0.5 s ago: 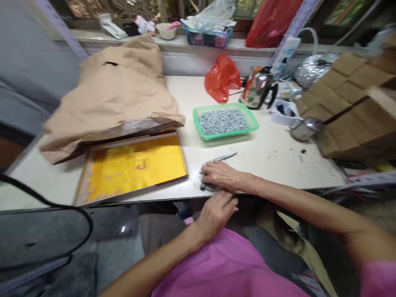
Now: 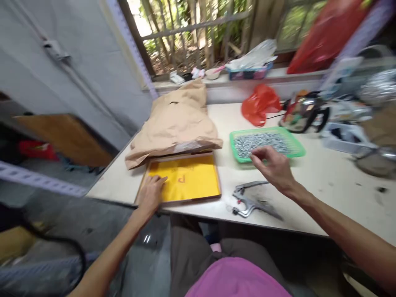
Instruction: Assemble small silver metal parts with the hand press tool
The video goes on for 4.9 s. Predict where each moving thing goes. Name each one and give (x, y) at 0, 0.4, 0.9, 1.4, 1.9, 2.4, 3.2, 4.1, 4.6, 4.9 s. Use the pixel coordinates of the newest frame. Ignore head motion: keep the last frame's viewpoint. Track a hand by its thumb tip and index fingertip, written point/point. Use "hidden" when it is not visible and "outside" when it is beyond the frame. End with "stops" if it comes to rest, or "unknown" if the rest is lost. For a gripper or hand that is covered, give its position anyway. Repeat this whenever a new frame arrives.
silver hand press pliers: (252, 200) (252, 200) (253, 191) (256, 190) (254, 194) (254, 194) (262, 193) (262, 193) (253, 190) (252, 191)
left hand: (162, 185)/(167, 182) (173, 181)/(173, 183) (249, 196)/(240, 200) (254, 201)/(240, 204) (254, 209)/(238, 210) (251, 209)/(239, 209) (258, 203)/(261, 187) (261, 200)/(266, 193) (271, 214)/(275, 206) (277, 233)/(280, 224)
right hand: (250, 157)/(249, 156) (263, 171)/(258, 170) (265, 203)/(263, 203) (269, 204)/(265, 205) (265, 213)/(258, 182) (263, 210)/(259, 183) (262, 207)/(262, 190) (271, 206)/(272, 195) (271, 177)/(271, 178) (242, 195)/(243, 196)

